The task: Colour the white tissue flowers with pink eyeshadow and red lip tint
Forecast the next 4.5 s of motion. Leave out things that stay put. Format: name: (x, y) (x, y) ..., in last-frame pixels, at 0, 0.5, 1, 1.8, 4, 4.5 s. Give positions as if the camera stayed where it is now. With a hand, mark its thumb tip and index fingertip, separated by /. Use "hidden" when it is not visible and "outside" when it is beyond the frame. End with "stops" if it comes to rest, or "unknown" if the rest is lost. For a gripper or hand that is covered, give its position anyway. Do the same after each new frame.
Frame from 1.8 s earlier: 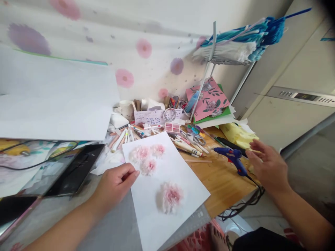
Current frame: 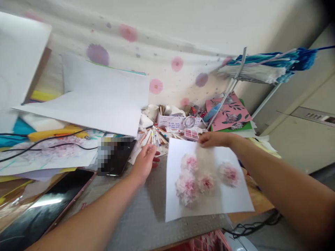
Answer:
white sheet with pink tissue flowers: (206, 178) (180, 185) (178, 189) (189, 184) (189, 180) (189, 180)
left hand: (155, 146)/(157, 150) (150, 153)/(151, 150) (152, 153)/(151, 152) (153, 155)/(153, 156) (158, 162)/(161, 164) (159, 163)/(162, 165)
right hand: (197, 147)/(196, 147) (204, 141)/(201, 140) (226, 181)/(220, 180) (229, 184)/(225, 187) unknown

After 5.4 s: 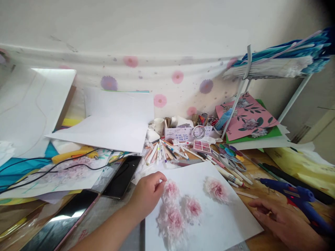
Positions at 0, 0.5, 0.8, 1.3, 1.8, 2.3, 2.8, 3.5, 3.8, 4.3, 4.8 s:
white sheet with pink tissue flowers: (195, 211) (195, 211) (195, 211) (195, 211) (195, 211) (195, 211) (195, 211) (195, 211) (195, 211) (195, 211) (205, 211)
left hand: (161, 183)/(164, 187) (161, 181)/(164, 186) (162, 181)/(164, 185) (162, 180)/(163, 185) (161, 177)/(160, 179) (160, 175)/(159, 177) (164, 182)/(162, 182) (165, 184)/(167, 189) (162, 178)/(163, 182) (161, 179)/(163, 183) (159, 174)/(160, 178)
right hand: (252, 209)/(247, 206) (253, 213)/(249, 212) (254, 213)/(250, 213) (253, 212)/(249, 215) (258, 211)/(254, 213) (260, 207)/(254, 206) (308, 210)/(306, 216) (259, 211)/(255, 214) (249, 208)/(238, 197) (242, 200)/(233, 193) (247, 197)/(248, 202)

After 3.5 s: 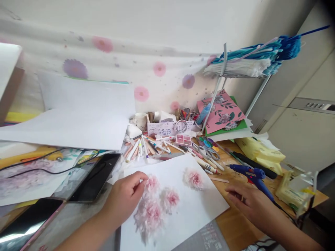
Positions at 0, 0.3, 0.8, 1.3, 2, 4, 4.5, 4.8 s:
white sheet with pink tissue flowers: (170, 202) (170, 202) (170, 202) (181, 202) (189, 214) (190, 164) (193, 234) (174, 226)
left hand: (143, 181)/(146, 185) (140, 176)/(142, 179) (140, 177)/(142, 180) (138, 172)/(139, 176) (148, 179)/(151, 177) (127, 158)/(133, 156) (150, 205)/(154, 198) (155, 193)/(146, 198)
right hand: (227, 193)/(224, 196) (220, 192)/(212, 184) (214, 186)/(208, 181) (218, 183)/(219, 187) (219, 166)/(219, 168) (229, 155)/(228, 160) (213, 178)/(219, 182) (207, 163)/(205, 167)

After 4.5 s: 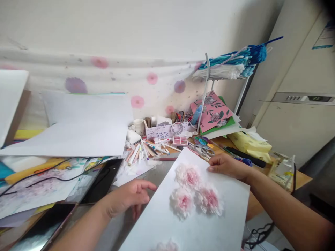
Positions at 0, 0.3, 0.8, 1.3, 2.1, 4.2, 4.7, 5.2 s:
white sheet with pink tissue flowers: (189, 215) (174, 211) (173, 186) (172, 192) (170, 196) (169, 191) stops
left hand: (152, 197)/(156, 192) (156, 187)/(149, 193) (151, 176)/(145, 183) (145, 172)/(144, 166) (143, 173)/(140, 162) (146, 176)/(134, 186) (147, 176)/(134, 188) (146, 177)/(137, 188)
right hand: (206, 170)/(212, 173) (200, 157)/(200, 162) (192, 168)/(195, 172) (186, 167)/(189, 172) (187, 169)/(186, 170) (206, 163)/(201, 162) (196, 163)/(195, 165) (201, 166)/(204, 169)

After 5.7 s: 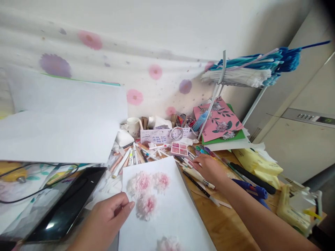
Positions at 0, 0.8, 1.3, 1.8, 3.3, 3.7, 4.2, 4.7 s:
red lip tint tube with black cap: hidden hidden hidden hidden (156, 233) (157, 241) (160, 237) (161, 241)
left hand: (133, 201)/(119, 216) (130, 199)/(118, 214) (129, 201)/(118, 216) (130, 201)/(119, 216) (155, 244)/outside outside outside outside/(146, 250)
right hand: (193, 165)/(194, 164) (185, 165)/(186, 160) unknown

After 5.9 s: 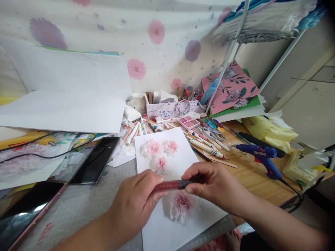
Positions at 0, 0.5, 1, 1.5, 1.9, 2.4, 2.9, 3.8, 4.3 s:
red lip tint tube with black cap: (173, 185) (172, 188) (171, 190) (173, 185) (172, 190) (170, 185) (167, 182) (165, 177) (158, 164)
left hand: (165, 189)/(163, 186) (161, 188)/(163, 190) (159, 189)/(164, 192) (165, 190)/(167, 180) (170, 197)/(166, 190) (167, 186)/(164, 193) (166, 181)/(161, 195) (161, 179)/(162, 177) (157, 167)/(156, 165)
right hand: (184, 190)/(183, 186) (175, 181)/(184, 184) (172, 189)/(181, 198) (188, 189)/(176, 190) (173, 196)/(179, 193) (193, 187)/(178, 179) (187, 178)/(178, 182) (232, 156)/(230, 160) (261, 180)/(272, 181)

